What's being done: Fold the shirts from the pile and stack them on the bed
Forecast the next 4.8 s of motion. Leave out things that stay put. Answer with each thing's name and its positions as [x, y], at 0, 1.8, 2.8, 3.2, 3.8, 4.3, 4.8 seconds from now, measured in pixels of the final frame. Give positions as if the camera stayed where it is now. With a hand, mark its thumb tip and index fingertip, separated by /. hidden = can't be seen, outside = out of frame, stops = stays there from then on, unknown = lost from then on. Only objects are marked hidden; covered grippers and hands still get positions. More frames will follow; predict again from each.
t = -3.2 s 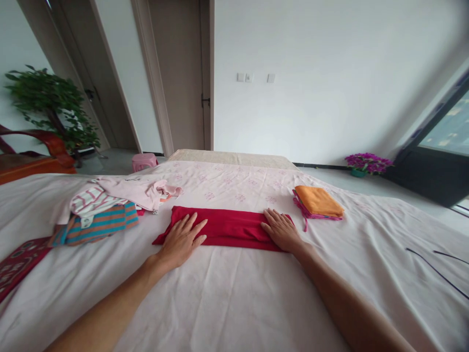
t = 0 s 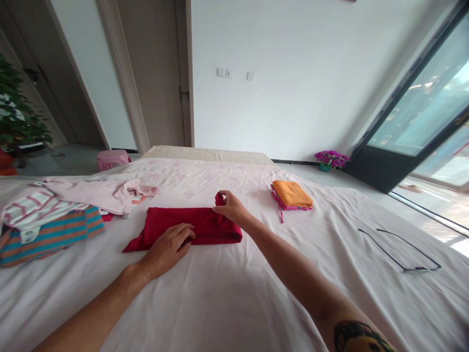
left hand: [188, 242]/[194, 240] [129, 239]/[130, 236] [148, 230]/[147, 225] [142, 218]/[144, 215] [166, 229]/[163, 216] [198, 249]/[202, 225] [196, 246]/[202, 225]
right hand: [215, 210]/[218, 195] [205, 230]/[204, 213] [205, 230]/[204, 214] [206, 230]/[205, 214] [205, 232]/[202, 213] [221, 216]/[220, 204] [222, 220]/[224, 213]

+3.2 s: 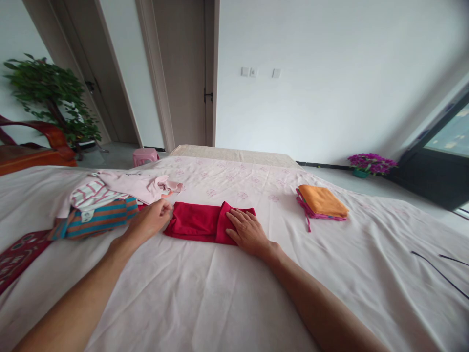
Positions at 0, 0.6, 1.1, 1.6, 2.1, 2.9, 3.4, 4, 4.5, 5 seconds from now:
red shirt: [209, 223] [210, 224] [214, 221] [216, 220] [244, 218] [223, 219] [222, 217] [218, 218] [220, 223] [221, 221]
left hand: [171, 212]/[172, 209] [190, 225]/[187, 211] [220, 248]/[225, 225] [218, 244]/[225, 225] [212, 231]/[221, 226] [202, 209]/[208, 212] [214, 213]/[209, 202] [201, 212]/[204, 196] [218, 216]/[215, 205] [216, 217]/[213, 205]
right hand: [228, 230]/[227, 213] [227, 232]/[225, 213] [244, 218]/[242, 205] [244, 222]/[246, 215] [276, 209]/[273, 200] [226, 203]/[222, 196] [231, 239]/[229, 207] [224, 238]/[221, 213] [223, 215]/[220, 203] [228, 218]/[227, 203]

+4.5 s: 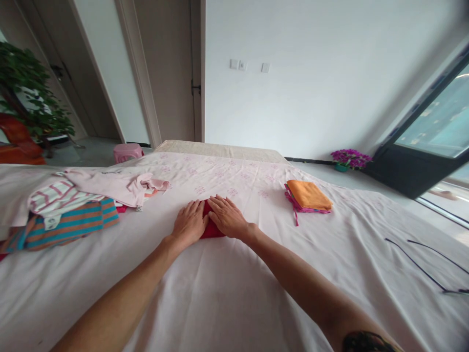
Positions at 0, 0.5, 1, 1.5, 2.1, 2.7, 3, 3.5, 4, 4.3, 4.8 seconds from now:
red shirt: [209, 222] [210, 220] [212, 219] [212, 218] [211, 217] [211, 215] [213, 216] [208, 218] [209, 218] [210, 217] [211, 212]
left hand: [207, 214]/[204, 203] [204, 216]/[202, 203] [201, 215]/[200, 204] [202, 215]/[200, 204] [201, 215]/[198, 203] [214, 226]/[215, 209] [214, 227]/[214, 209] [181, 206]/[181, 199] [186, 208]/[186, 201] [190, 211]/[189, 202] [215, 236]/[220, 218]
right hand: [212, 213]/[209, 201] [218, 216]/[216, 200] [224, 240]/[222, 220] [235, 235]/[223, 227] [229, 232]/[219, 230] [220, 222]/[216, 203] [219, 224]/[218, 205] [233, 210]/[229, 206] [232, 213]/[228, 207] stops

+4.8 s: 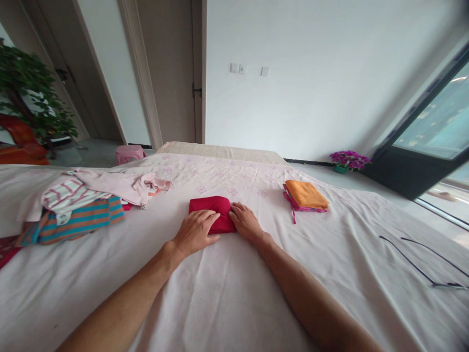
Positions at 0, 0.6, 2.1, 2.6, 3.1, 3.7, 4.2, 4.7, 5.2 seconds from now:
red shirt: [213, 210] [210, 206] hidden [310, 188] stops
left hand: [216, 232]/[221, 216] [199, 218]/[208, 204] [212, 216]/[215, 212] [214, 219]/[218, 215] [215, 219]/[218, 218] [214, 221]/[219, 223] stops
right hand: [230, 213]/[228, 208] [240, 208]/[234, 213] unknown

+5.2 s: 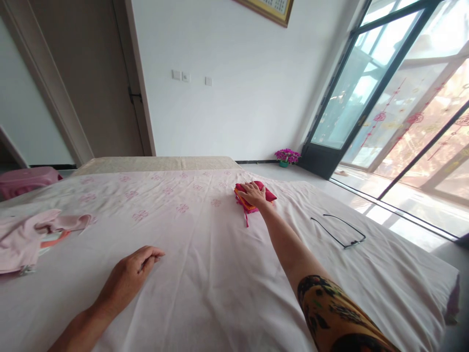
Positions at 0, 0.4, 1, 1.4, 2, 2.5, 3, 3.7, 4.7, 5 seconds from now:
pale pink shirt with black print: [20, 241] [20, 241] [20, 241] [20, 241] [20, 241] outside [10, 243] [95, 260] [146, 259] [148, 259]
left hand: [156, 257]/[162, 257] [155, 255]/[162, 256] [139, 258]/[153, 255] [16, 256]/[29, 233] outside outside [84, 229]/[95, 221] [65, 256]/[56, 249] [109, 247]/[111, 238] [114, 255]/[114, 252]
right hand: [239, 191]/[242, 185] [234, 190]/[235, 185] [182, 245]/[181, 231] [185, 242]/[182, 230] [185, 243]/[182, 231] [186, 242]/[182, 231] [186, 242]/[182, 231] [184, 251]/[172, 244] [214, 217]/[209, 213] [208, 223]/[203, 221]

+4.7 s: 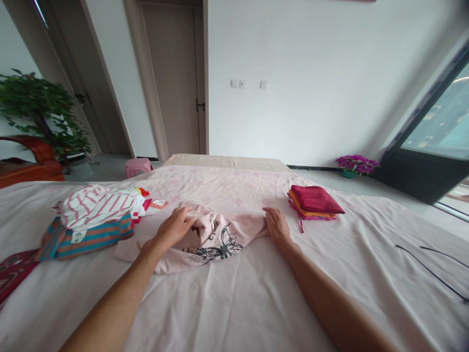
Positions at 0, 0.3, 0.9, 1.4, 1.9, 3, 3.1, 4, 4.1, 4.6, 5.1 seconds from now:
pale pink shirt with black print: [205, 238] [207, 237] [205, 237] [205, 239] [204, 236] [242, 260] [242, 260] [242, 254] [241, 254] [240, 254] [245, 253]
left hand: [193, 218]/[193, 212] [195, 225]/[194, 223] [182, 216]/[187, 208] [194, 220]/[193, 220] [194, 212]/[191, 210] [210, 238]/[215, 222] [212, 239]/[217, 225] [191, 213]/[192, 208] [189, 212]/[190, 207] [187, 215]/[191, 205] [244, 311]/[253, 288]
right hand: [269, 215]/[263, 211] [262, 220]/[257, 217] [264, 218]/[259, 215] [262, 221]/[255, 218] [221, 266]/[208, 252] [240, 241]/[240, 231] [241, 245]/[242, 236] [247, 239]/[246, 238] [245, 234]/[244, 224] [251, 231]/[238, 226] [269, 231]/[261, 227]

